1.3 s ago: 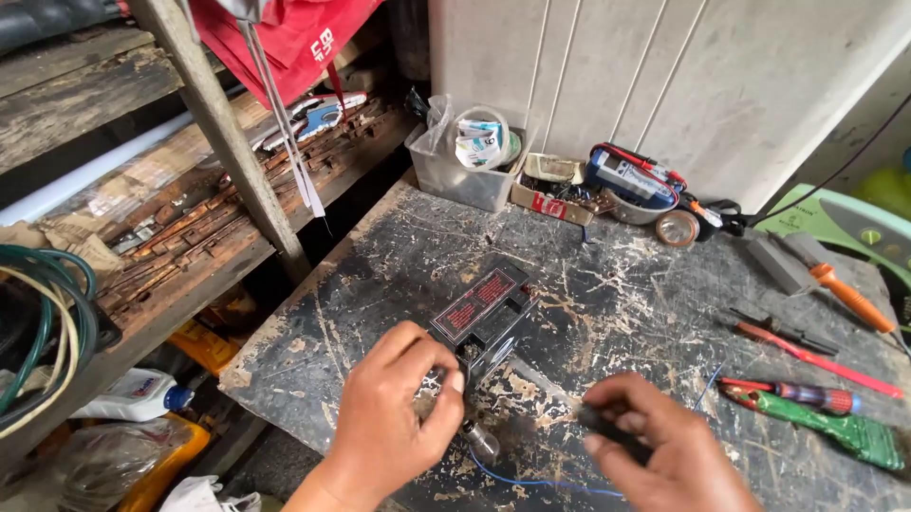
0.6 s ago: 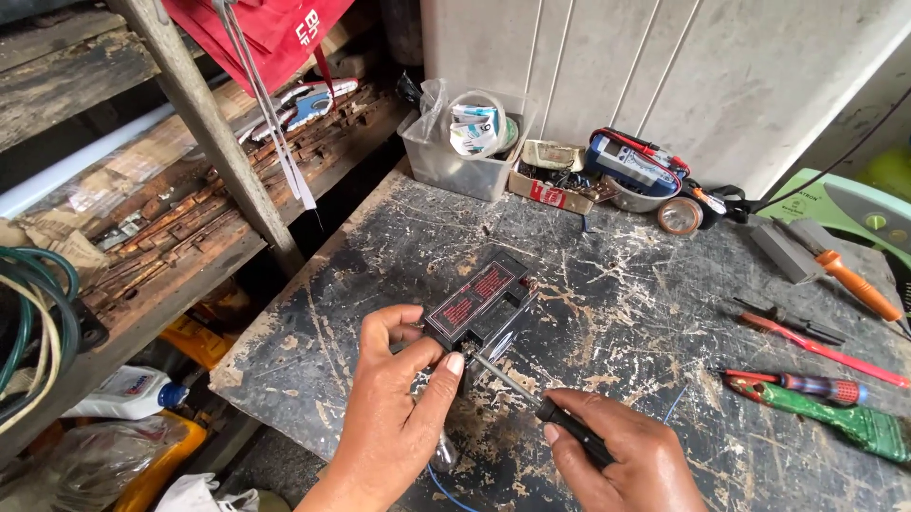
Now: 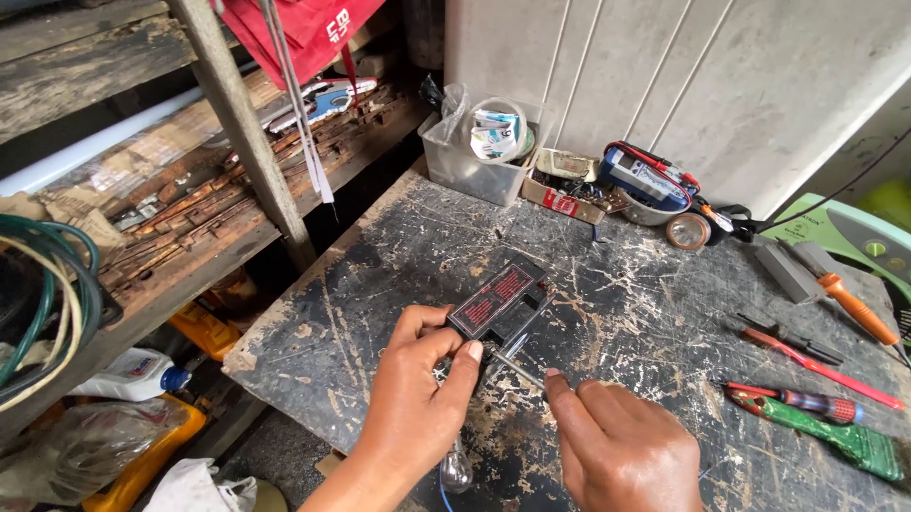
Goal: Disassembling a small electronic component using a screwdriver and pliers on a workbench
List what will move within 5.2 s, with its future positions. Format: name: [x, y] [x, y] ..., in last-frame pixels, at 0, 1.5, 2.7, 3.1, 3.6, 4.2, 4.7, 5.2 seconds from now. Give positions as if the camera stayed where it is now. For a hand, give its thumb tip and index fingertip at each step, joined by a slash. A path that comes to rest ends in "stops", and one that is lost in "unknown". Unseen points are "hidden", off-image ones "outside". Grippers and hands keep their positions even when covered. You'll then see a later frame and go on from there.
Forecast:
black-handled screwdriver: [538, 383] [551, 396] [543, 389] [541, 395] [550, 394] [552, 398] [666, 453] [674, 475]
test bulb with blue wire: [455, 468] [445, 444] [443, 464] [440, 461] [448, 464] [448, 460] stops
left hand: [479, 348]/[471, 378] [462, 349]/[465, 364] [470, 360]/[473, 371] [468, 362]/[474, 367] [470, 362]/[473, 375] [467, 361]/[470, 375] [464, 369]/[470, 387] [454, 366]/[461, 369]
right hand: [558, 408]/[549, 381] [549, 419]/[553, 376] [550, 407]/[557, 381] [549, 411]/[553, 384] [551, 406]/[549, 399] [540, 412]/[538, 400] [690, 492]/[687, 463] unknown

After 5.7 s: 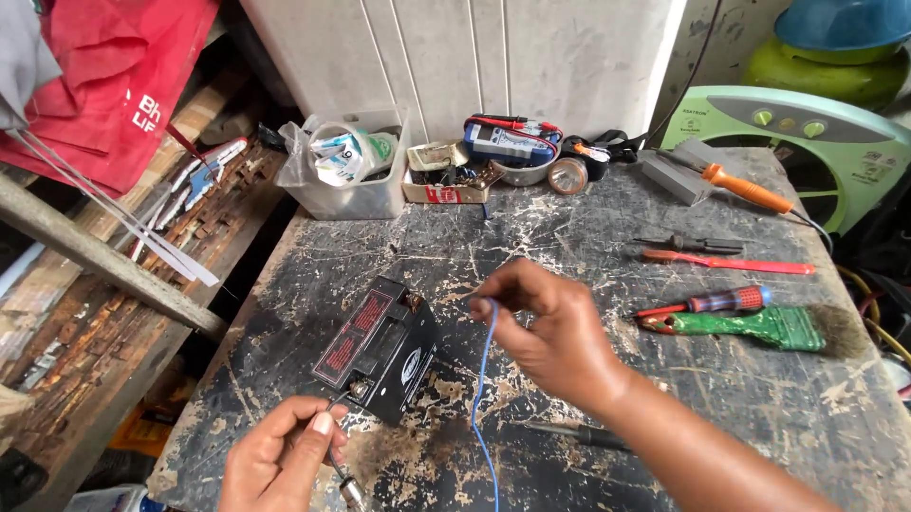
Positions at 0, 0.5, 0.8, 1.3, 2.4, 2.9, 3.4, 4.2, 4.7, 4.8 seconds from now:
test bulb with blue wire: [353, 496] [349, 492] [350, 498] [357, 507] outside [376, 510] outside outside [369, 511] [370, 510]
left hand: [327, 424]/[342, 413] [336, 426]/[351, 419] [340, 421]/[357, 416] [345, 429]/[361, 410] [345, 434]/[357, 443] [346, 434]/[356, 449] [350, 441]/[361, 444] [347, 443]/[363, 432] [356, 438]/[362, 446] [355, 441]/[361, 451]
right hand: [485, 308]/[485, 304] [431, 314]/[432, 312] [426, 316]/[426, 311] [424, 316]/[423, 312] [427, 319]/[424, 308] [428, 313]/[429, 308] [427, 321]/[428, 312] [431, 316]/[433, 311] [597, 339]/[587, 338] [658, 324]/[650, 319]

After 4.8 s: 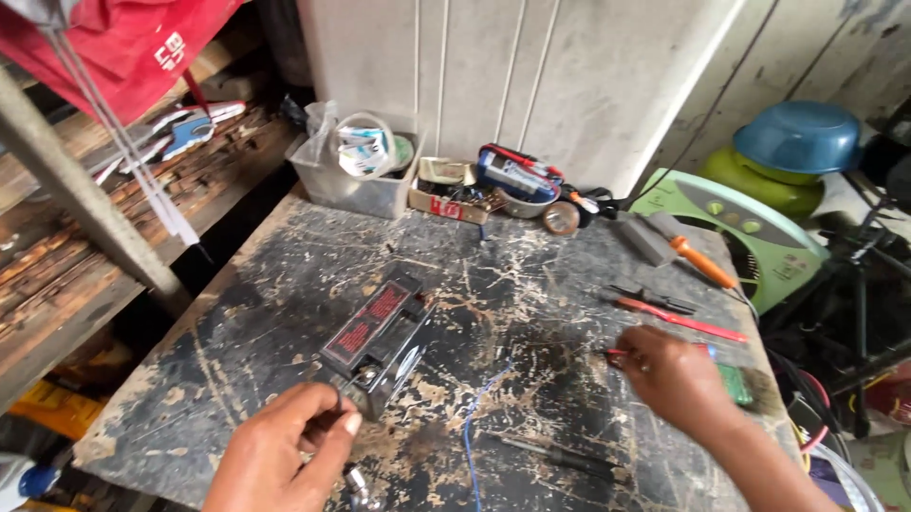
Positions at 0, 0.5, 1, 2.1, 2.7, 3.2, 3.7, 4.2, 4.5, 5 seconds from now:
test bulb with blue wire: [360, 491] [340, 469] [340, 493] outside [320, 509] outside outside outside [346, 506] [318, 471]
red toothbrush: [682, 319] [682, 319] [655, 311] [446, 393] [423, 381] [423, 386] [387, 348] [476, 275] [532, 343] [552, 360]
red and blue screwdriver: [703, 351] [703, 351] [703, 351] [703, 351] [703, 351] [703, 351] [703, 351] [703, 351] [703, 351] [648, 330]
left hand: [355, 419]/[355, 432] [340, 400]/[335, 389] [342, 395]/[348, 398] [335, 392]/[337, 406] [344, 393]/[336, 413] [347, 405]/[339, 419] [346, 405]/[341, 414] [347, 401]/[347, 406] [349, 399]/[350, 403] [338, 396]/[316, 368]
right hand: [629, 357]/[621, 352] [730, 374]/[725, 364] [689, 324]/[684, 318] [496, 408]/[482, 391] [478, 415]/[465, 394] [475, 411]/[463, 385] [452, 354]/[442, 350] [498, 291]/[504, 301] [551, 361]/[549, 350] [663, 322]/[658, 314]

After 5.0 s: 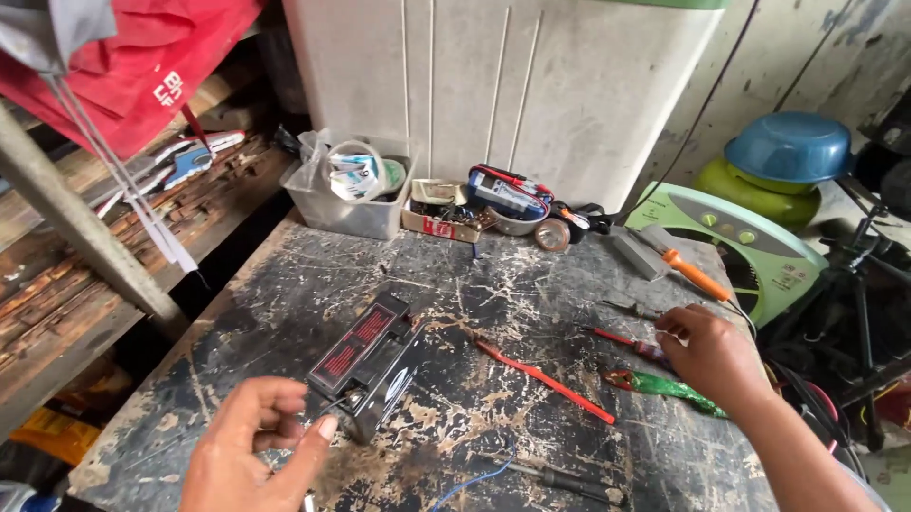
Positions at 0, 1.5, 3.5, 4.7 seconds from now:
small black battery with red label: [366, 361] [369, 377] [357, 428] [360, 409]
test bulb with blue wire: [309, 502] hidden hidden [413, 494]
red and blue screwdriver: [643, 348] [659, 359] stops
left hand: [329, 425]/[307, 396] [442, 447]/[336, 338] outside/[301, 375] [343, 473]/[297, 360]
right hand: [661, 339]/[655, 331] [496, 482]/[496, 475] unknown

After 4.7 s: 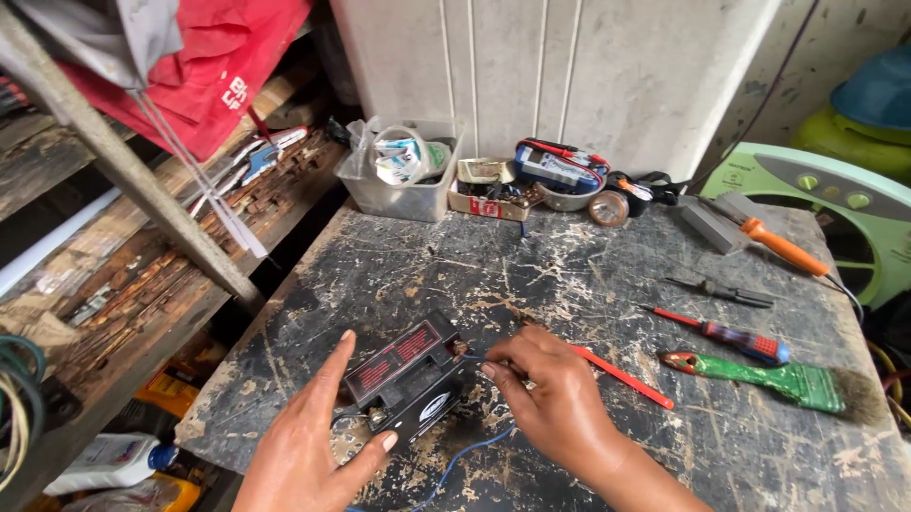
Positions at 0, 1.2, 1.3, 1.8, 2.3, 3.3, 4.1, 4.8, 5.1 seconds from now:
test bulb with blue wire: [458, 458] [464, 453] [458, 450] [451, 441] [454, 444] [451, 454] [450, 457] [423, 503] [331, 491]
left hand: [393, 434]/[350, 330] [394, 432]/[334, 320] [396, 431]/[334, 320] [396, 431]/[334, 322] [396, 434]/[330, 316] [395, 437]/[334, 317] [394, 436]/[336, 318] [370, 419]/[326, 317] [312, 398]/[328, 330]
right hand: [488, 367]/[491, 361] [489, 364]/[485, 369] [487, 362]/[483, 361] [481, 359]/[481, 358] [479, 357]/[479, 366] [476, 347]/[474, 365] [475, 352]/[475, 367] [482, 347]/[485, 361] [489, 344]/[492, 353]

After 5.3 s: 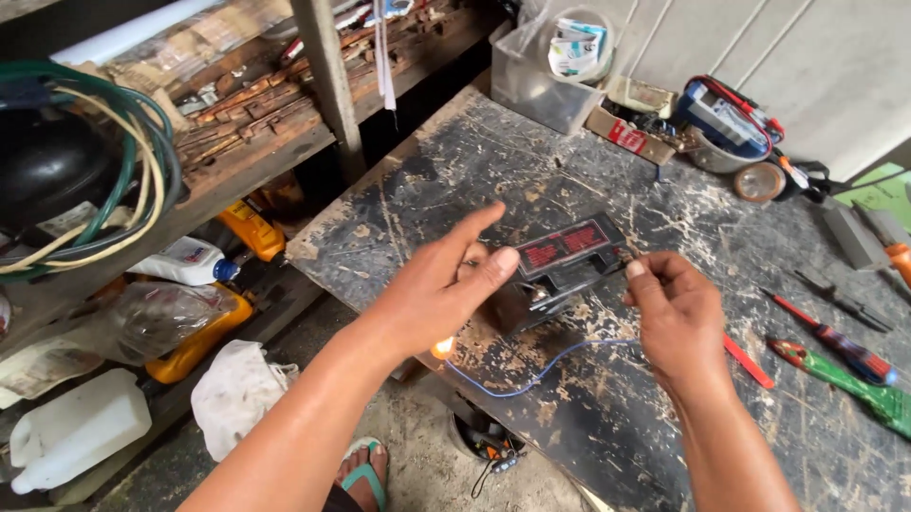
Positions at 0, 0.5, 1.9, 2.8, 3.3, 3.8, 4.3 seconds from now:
small black battery with red label: [561, 267] [561, 267] [560, 267] [540, 269] [540, 257] [566, 231] [564, 232]
black-handled screwdriver: [738, 416] [738, 416] [738, 416] [702, 403] [701, 403] [694, 399] [707, 410]
test bulb with blue wire: [443, 347] [455, 350] [542, 385] stops
left hand: [513, 255]/[503, 205] [477, 249]/[496, 206] [548, 314]/[520, 207] [527, 315]/[501, 272] [522, 285]/[482, 206] [597, 284]/[515, 271] [569, 284]/[500, 236]
right hand: [634, 267]/[631, 275] [641, 266]/[637, 273] [755, 410]/[752, 406] [705, 418]/[702, 401] [717, 418]/[713, 402] [720, 413]/[715, 399] [758, 404]/[752, 388]

